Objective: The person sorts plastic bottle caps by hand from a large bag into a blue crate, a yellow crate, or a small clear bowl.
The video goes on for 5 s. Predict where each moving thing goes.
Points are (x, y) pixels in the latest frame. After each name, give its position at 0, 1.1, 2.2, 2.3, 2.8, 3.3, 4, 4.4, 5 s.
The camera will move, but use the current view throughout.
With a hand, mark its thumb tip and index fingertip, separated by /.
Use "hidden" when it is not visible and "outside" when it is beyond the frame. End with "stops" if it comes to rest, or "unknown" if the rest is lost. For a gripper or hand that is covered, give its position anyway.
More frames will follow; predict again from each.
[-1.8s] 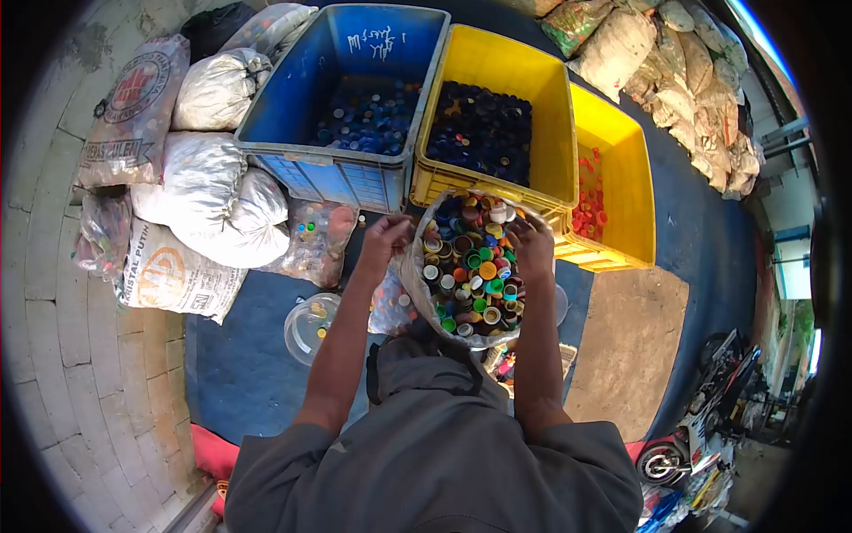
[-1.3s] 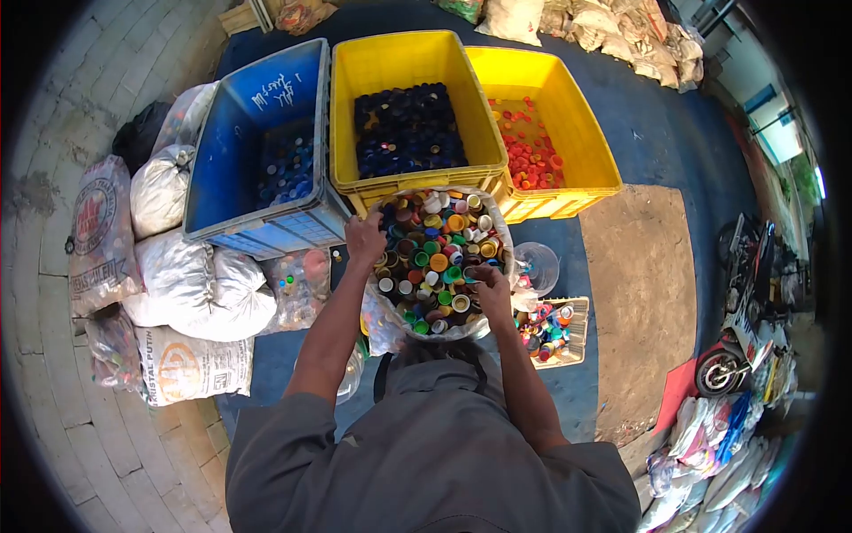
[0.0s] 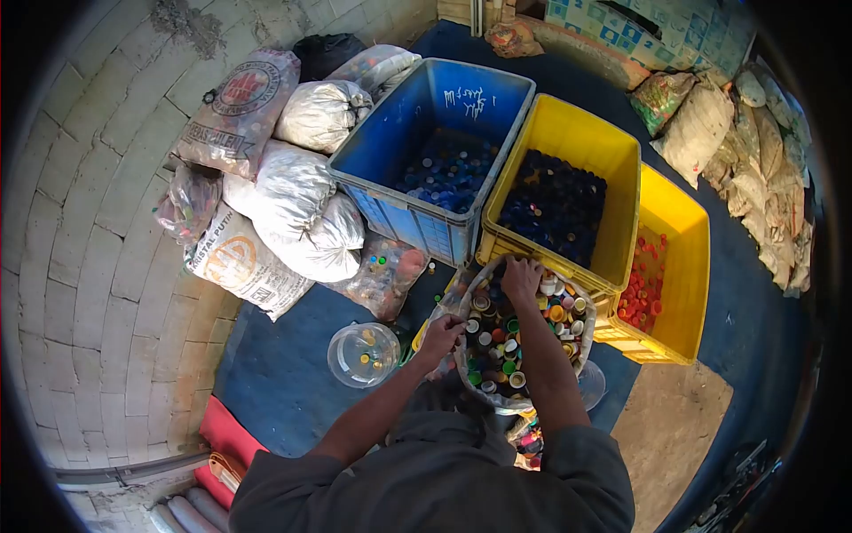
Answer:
handful of dark blue bottle caps: hidden hidden (497, 268) (495, 265) (464, 304) (544, 339) (546, 319) (559, 370) (555, 382)
left hand: (465, 325)/(465, 325) (502, 275)/(500, 271) (506, 280)/(500, 268) (511, 272)/(505, 265) (459, 284)/(472, 288) (475, 310)/(474, 313) (470, 321)/(467, 319) (498, 288)/(501, 281) (500, 297)/(492, 287)
right hand: (512, 272)/(512, 265) (539, 337)/(537, 331) (526, 348)/(526, 343) (526, 345)/(527, 341) (500, 320)/(509, 304) (552, 329)/(541, 325) (537, 307)/(543, 313) (572, 358)/(561, 351) (573, 367)/(557, 363)

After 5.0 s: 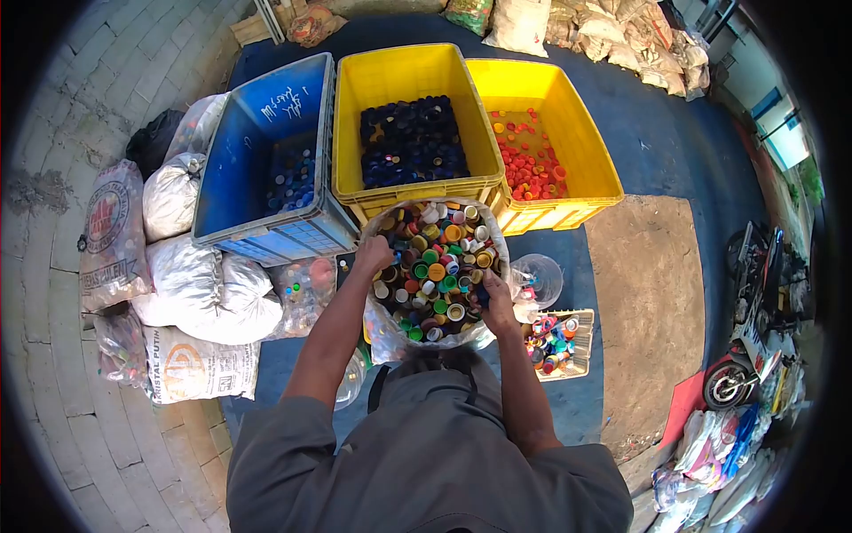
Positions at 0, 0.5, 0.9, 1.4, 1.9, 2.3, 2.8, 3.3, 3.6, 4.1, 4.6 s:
handful of dark blue bottle caps: (483, 293) (480, 294) (471, 291) (464, 297) (462, 296) (459, 287) (462, 274) (475, 268) (449, 197) hidden hidden
handful of dark blue bottle caps: hidden hidden (381, 256) (399, 262) (393, 276) (420, 298) (430, 292) (411, 264) (415, 193) hidden hidden
left hand: (392, 252)/(380, 248) (389, 247)/(377, 240) (374, 226)/(381, 231) (406, 269)/(397, 258) (391, 258)/(395, 259) (419, 260)/(437, 281) (435, 260)/(445, 277) (406, 258)/(413, 245) (411, 177)/(417, 175) (398, 248)/(397, 231) (420, 295)/(423, 280)
right hand: (490, 270)/(474, 275) (486, 268)/(472, 273) (482, 263)/(468, 273) (473, 269)/(460, 277) (465, 269)/(461, 281) (456, 264)/(451, 276) (456, 269)/(456, 263) (480, 271)/(475, 245) (448, 197)/(445, 185) (436, 237)/(448, 223) (432, 279)/(431, 262)

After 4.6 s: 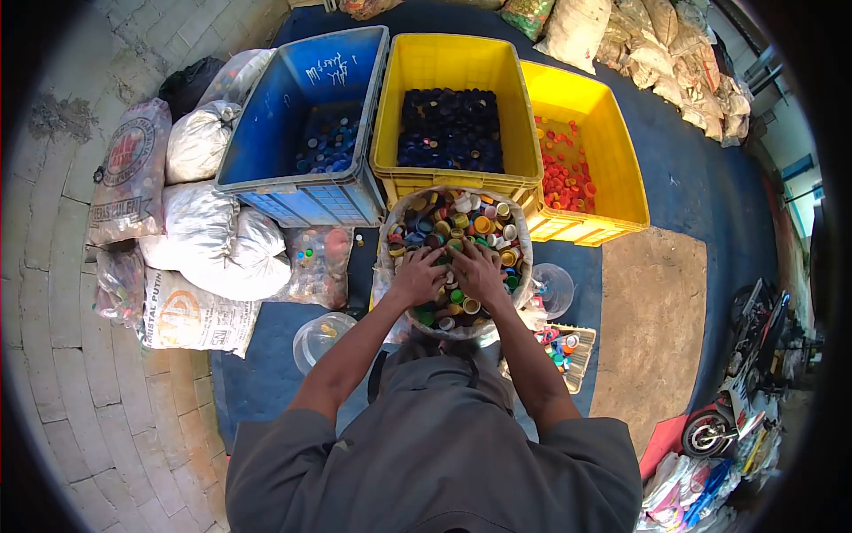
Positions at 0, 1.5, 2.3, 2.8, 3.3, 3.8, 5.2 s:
handful of gold bottle caps: hidden hidden (416, 243) (441, 230) (416, 255) (395, 281) (398, 290)
handful of gold bottle caps: hidden hidden (480, 232) (508, 280) (501, 252) (445, 212) (505, 286)
left hand: (441, 282)/(446, 267) (452, 245)/(447, 239) (432, 244)/(425, 241) (453, 235)/(438, 216) (416, 228)/(427, 230) (389, 264)/(400, 260) (398, 281)/(405, 268)
right hand: (456, 268)/(458, 250) (495, 252)/(500, 242) (466, 233)/(479, 221) (520, 266)/(507, 260) (491, 242)/(492, 242) (446, 213)/(444, 204) (515, 263)/(507, 257)

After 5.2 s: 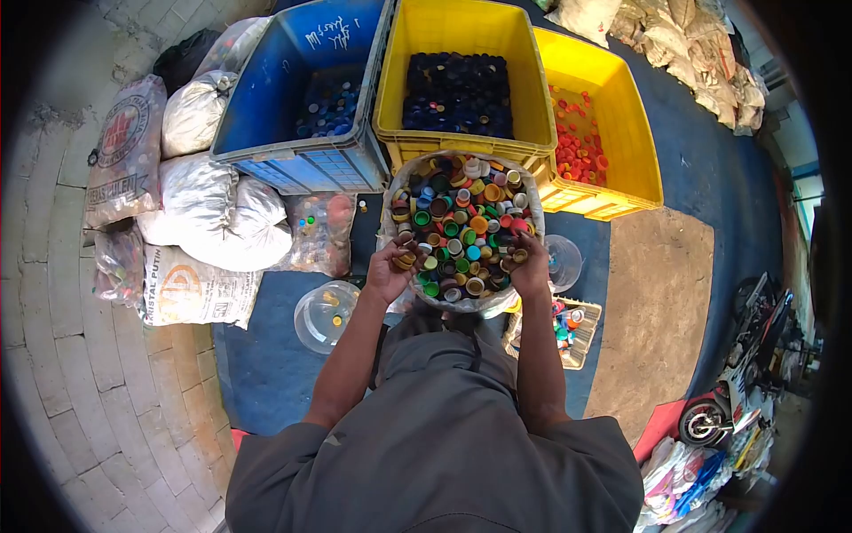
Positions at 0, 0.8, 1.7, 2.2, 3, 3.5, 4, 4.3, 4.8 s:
handful of gold bottle caps: (402, 260) (442, 240) (458, 239) (457, 231) (443, 240) (429, 233) (457, 244) (439, 234) (408, 259)
handful of gold bottle caps: (515, 259) (494, 247) (513, 261) (509, 261) (476, 246) (499, 246) (509, 276) (481, 274) (485, 264)
left hand: (402, 250)/(409, 236) (457, 246)/(460, 229) (486, 251)/(466, 237) (478, 239)/(475, 223) (472, 235)/(473, 240) (449, 219)/(448, 219) (476, 257)/(472, 248) (453, 228)/(457, 229) (391, 251)/(412, 240)
right hand: (526, 234)/(517, 228) (490, 253)/(497, 244) (524, 249)/(522, 242) (526, 259)/(518, 238) (467, 251)/(476, 229) (502, 229)/(500, 224) (521, 258)/(519, 266) (479, 276)/(487, 275) (490, 256)/(487, 256)

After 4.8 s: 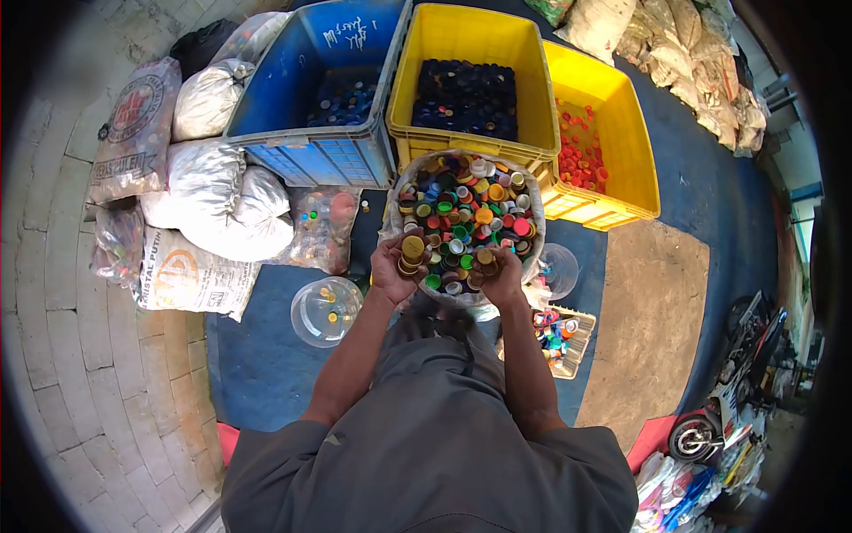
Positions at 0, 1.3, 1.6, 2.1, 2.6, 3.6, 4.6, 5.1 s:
handful of gold bottle caps: (410, 255) (330, 325) (332, 308) stops
handful of gold bottle caps: (486, 263) (329, 312) stops
handful of gold bottle caps: hidden hidden hidden hidden hidden (423, 241) (458, 177) (422, 198)
handful of gold bottle caps: hidden hidden hidden hidden hidden hidden (524, 220) (490, 189)
left hand: (398, 237)/(419, 228) (285, 345)/(296, 330) (296, 346)/(308, 335) (347, 251)/(355, 262) (441, 251)/(443, 234) (430, 233)/(428, 228) (465, 182)/(463, 169) (416, 182)/(424, 183)
right hand: (494, 248)/(491, 248) (311, 325)/(305, 322) (347, 318)/(340, 313) (416, 269)/(411, 255) (505, 276)/(507, 262) (495, 203)/(496, 190) (519, 221)/(523, 212) (479, 188)/(492, 178)

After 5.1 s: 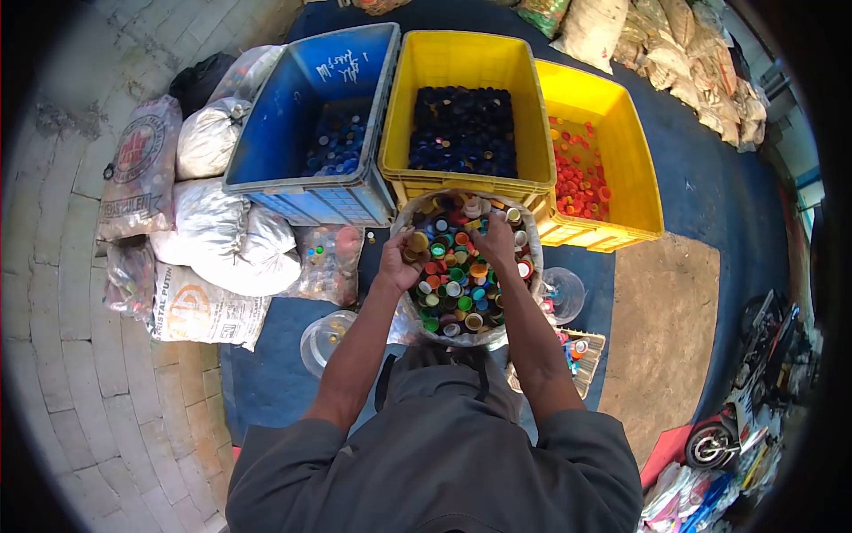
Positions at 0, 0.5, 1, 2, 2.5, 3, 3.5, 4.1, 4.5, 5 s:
handful of gold bottle caps: (415, 245) (422, 273) (434, 290) (409, 291) (413, 249) (414, 258) (433, 269) (353, 333) (313, 385) (322, 376)
handful of gold bottle caps: (485, 229) (477, 226) (465, 267) (501, 236) (532, 253) (507, 230) (491, 268) (366, 318) (328, 368) (322, 361)
left hand: (409, 230)/(416, 230) (421, 249)/(428, 252) (430, 254)/(451, 264) (412, 265)/(415, 271) (424, 244)/(414, 235) (417, 241)/(420, 241) (432, 252)/(443, 254) (339, 313)/(351, 310) (304, 388)/(303, 378) (309, 377)/(310, 367)
right hand: (474, 229)/(486, 217) (465, 232)/(475, 222) (454, 274)/(468, 247) (501, 235)/(502, 222) (529, 237)/(528, 240) (507, 227)/(512, 218) (499, 264)/(495, 256) (361, 317)/(362, 315) (314, 353)/(312, 361) (314, 348)/(311, 352)

